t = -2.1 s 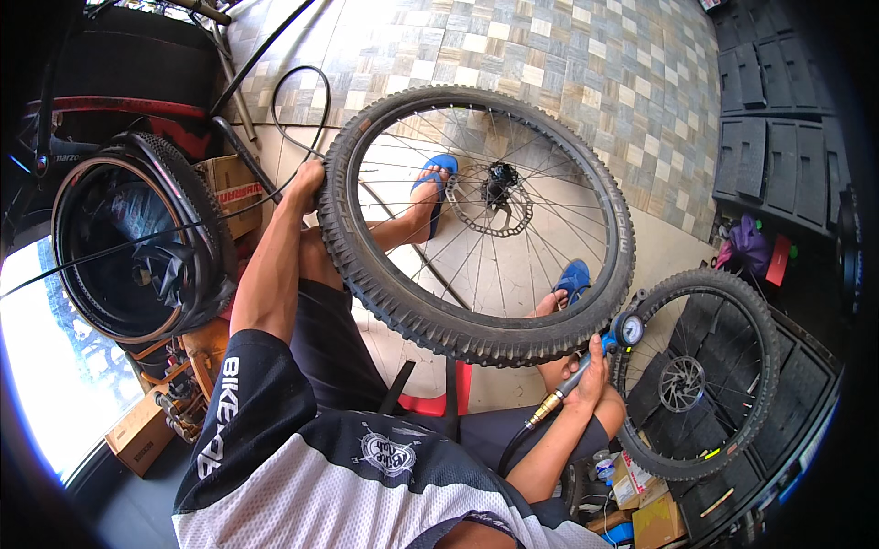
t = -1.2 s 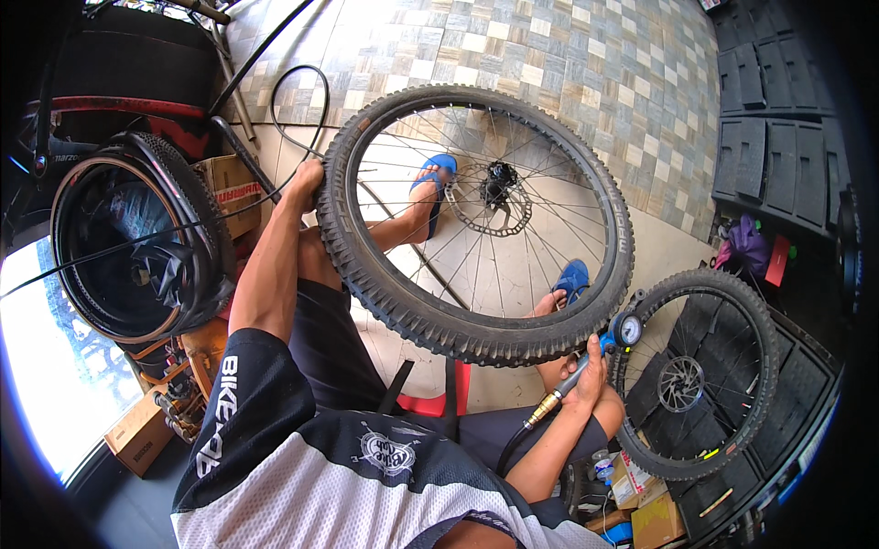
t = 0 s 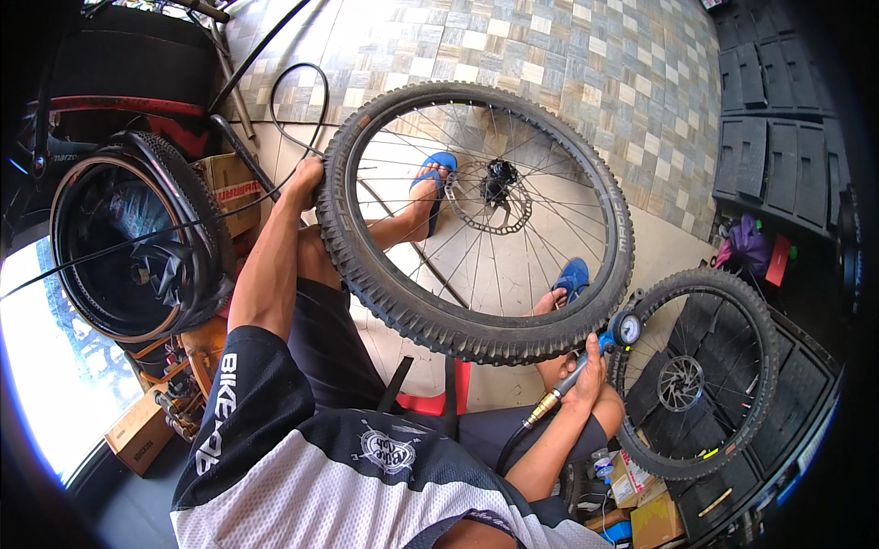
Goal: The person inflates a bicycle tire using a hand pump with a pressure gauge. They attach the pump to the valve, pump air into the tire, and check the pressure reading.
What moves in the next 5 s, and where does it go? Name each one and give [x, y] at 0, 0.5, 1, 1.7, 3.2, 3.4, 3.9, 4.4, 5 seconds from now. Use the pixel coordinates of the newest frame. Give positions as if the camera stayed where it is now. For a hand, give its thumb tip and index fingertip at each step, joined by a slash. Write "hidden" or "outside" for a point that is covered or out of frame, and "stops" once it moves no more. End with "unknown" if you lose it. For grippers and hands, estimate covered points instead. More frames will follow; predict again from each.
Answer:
blue tire inflator with pressure gauge: [610, 342] [610, 341] [608, 342] [607, 339] [593, 342] stops
left hand: [326, 172]/[327, 175] [318, 164]/[326, 175] [320, 168]/[327, 175] [321, 160]/[328, 171] stops
right hand: [594, 335]/[583, 327] [591, 336]/[580, 325] [593, 334]/[580, 326] [590, 331]/[577, 328] [577, 333]/[571, 339] [576, 333]/[569, 338] [577, 331]/[571, 339] stops

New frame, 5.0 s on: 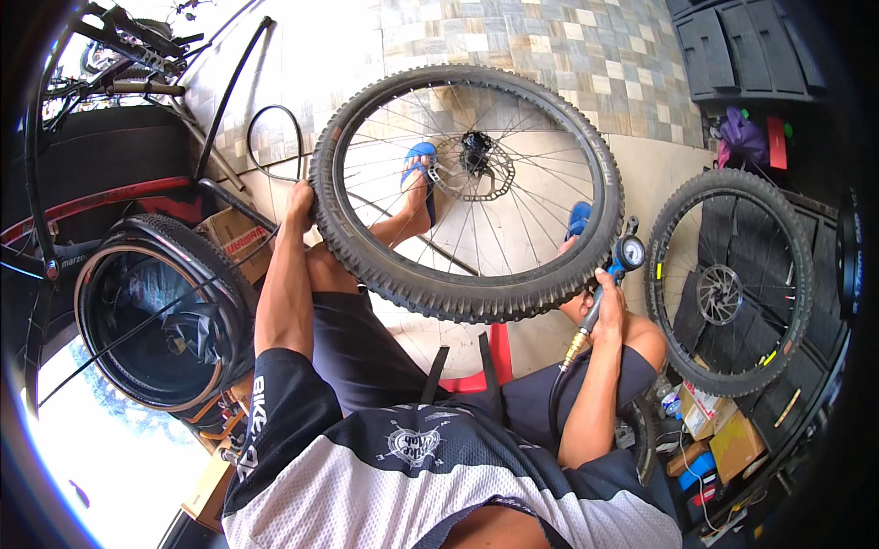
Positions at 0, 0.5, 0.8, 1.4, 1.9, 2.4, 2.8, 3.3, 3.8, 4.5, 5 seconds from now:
knobby-tired bicycle wheel with black rim: [468, 183] [468, 180] [453, 164] [575, 291] [556, 299] [539, 368] stops
blue tire inflator with pressure gauge: [617, 270] [617, 270] [599, 263] [615, 327] [558, 383] [558, 393] [548, 405] [537, 400] [530, 403] stops
left hand: [310, 183]/[322, 187] [307, 181]/[317, 184] [293, 117]/[300, 122] [493, 231]/[476, 221] [453, 271]/[441, 255] [513, 369]/[534, 356] [534, 391]/[552, 382] [532, 394]/[554, 391] [522, 387]/[546, 382] [518, 392]/[531, 386] [515, 392]/[528, 391]
right hand: [600, 266]/[593, 275] [597, 266]/[592, 275] [586, 265]/[585, 273] [593, 347]/[596, 318] [538, 408]/[546, 376] [533, 417]/[545, 390] [526, 431]/[544, 399] [521, 427]/[549, 392] [516, 430]/[544, 393] [514, 433]/[541, 396] [513, 435]/[538, 397]

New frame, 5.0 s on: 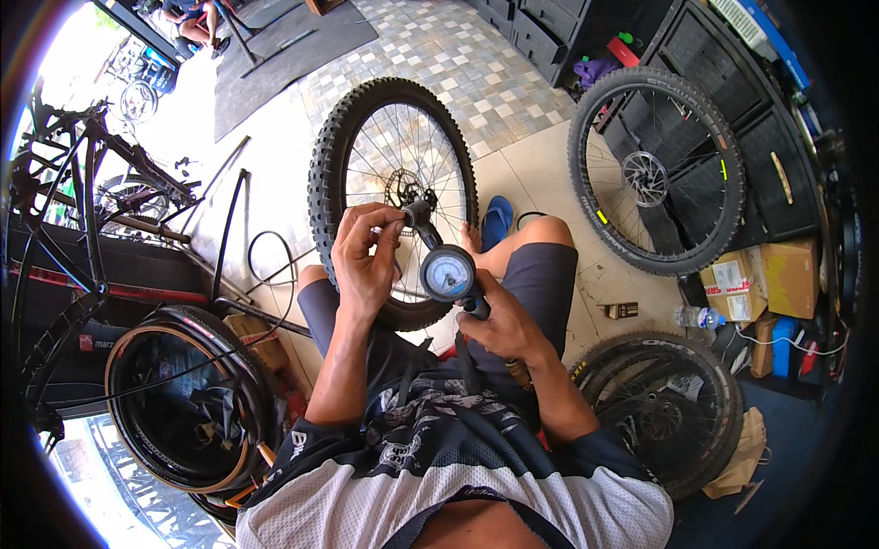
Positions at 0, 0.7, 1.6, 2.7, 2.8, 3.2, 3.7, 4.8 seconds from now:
right hand: [461, 319]/[465, 279] [460, 320]/[465, 279] [461, 315]/[468, 277] [476, 312]/[490, 256] [477, 312]/[490, 256] [478, 312]/[491, 256] [482, 312]/[486, 261] [480, 323]/[479, 267]

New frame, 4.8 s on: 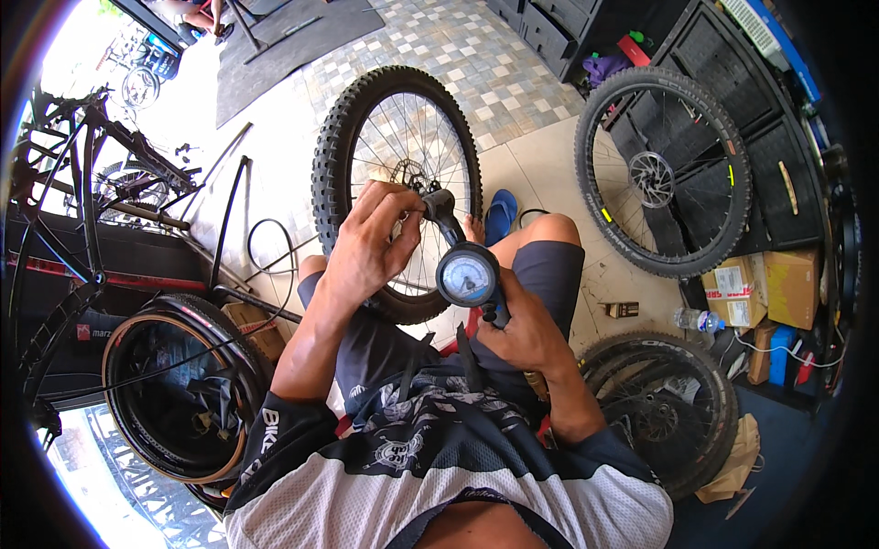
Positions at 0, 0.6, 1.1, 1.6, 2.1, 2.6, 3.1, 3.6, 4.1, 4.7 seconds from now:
left hand: [413, 217]/[416, 200] [409, 205]/[403, 204] [402, 208]/[401, 202] [410, 208]/[406, 201] [407, 197]/[406, 194] [409, 198]/[403, 186] [399, 198]/[428, 179] [418, 210]/[431, 206] [430, 217]/[444, 204] [418, 223]/[433, 218]
right hand: [484, 321]/[485, 264] [482, 325]/[484, 254] [476, 322]/[485, 249] [477, 326]/[488, 253] [480, 319]/[490, 245] [474, 329]/[480, 253] [481, 326]/[473, 278] [476, 333]/[467, 309] [478, 329]/[473, 289] [464, 333]/[459, 290]

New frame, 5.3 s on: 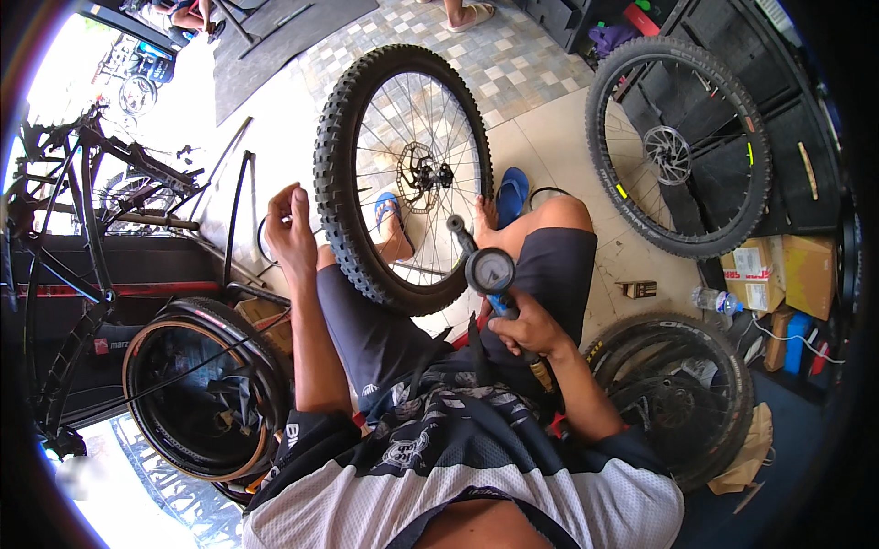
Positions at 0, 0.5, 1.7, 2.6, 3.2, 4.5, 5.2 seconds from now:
knobby-tired bicycle wheel with black rim: [408, 177] [441, 165] [418, 165] [416, 164] [417, 165] [413, 170] [427, 161]
blue tire inflator with pressure gauge: [496, 285] [497, 228] [450, 227] [449, 226] [448, 225] [441, 231] [429, 225]
left hand: [308, 194]/[310, 189] [370, 192]/[407, 191] [353, 175]/[391, 178] [350, 175]/[391, 179] [352, 175]/[383, 183] [345, 180]/[377, 188] [323, 177]/[370, 183]
right hand: [490, 325]/[482, 306] [492, 263]/[495, 253] [460, 256]/[471, 236] [458, 258]/[466, 237] [459, 256]/[466, 236] [457, 260]/[463, 242] [448, 255]/[449, 232]

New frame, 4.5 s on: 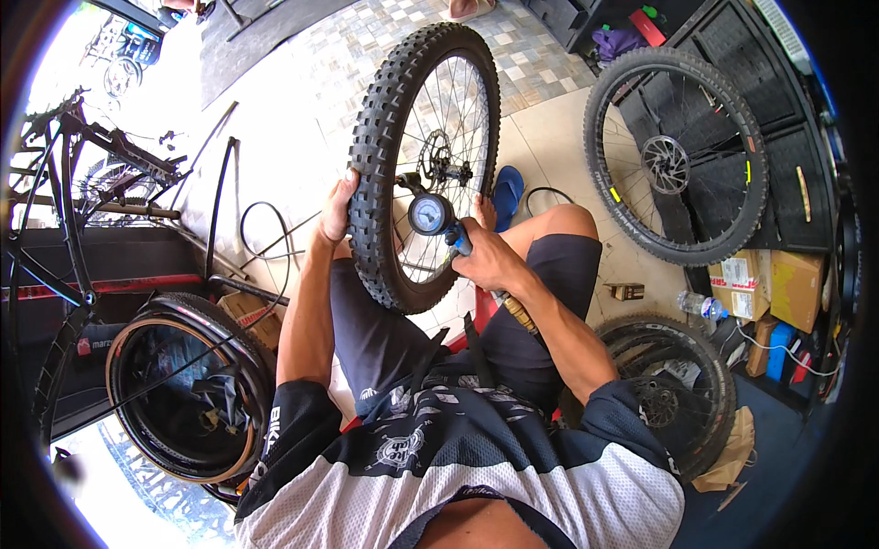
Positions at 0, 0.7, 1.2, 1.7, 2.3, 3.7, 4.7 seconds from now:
blue tire inflator with pressure gauge: [445, 226] [432, 220] stops
left hand: [348, 170]/[380, 179] [324, 166]/[371, 173] stops
right hand: [461, 257]/[466, 239] [452, 252]/[452, 228] stops

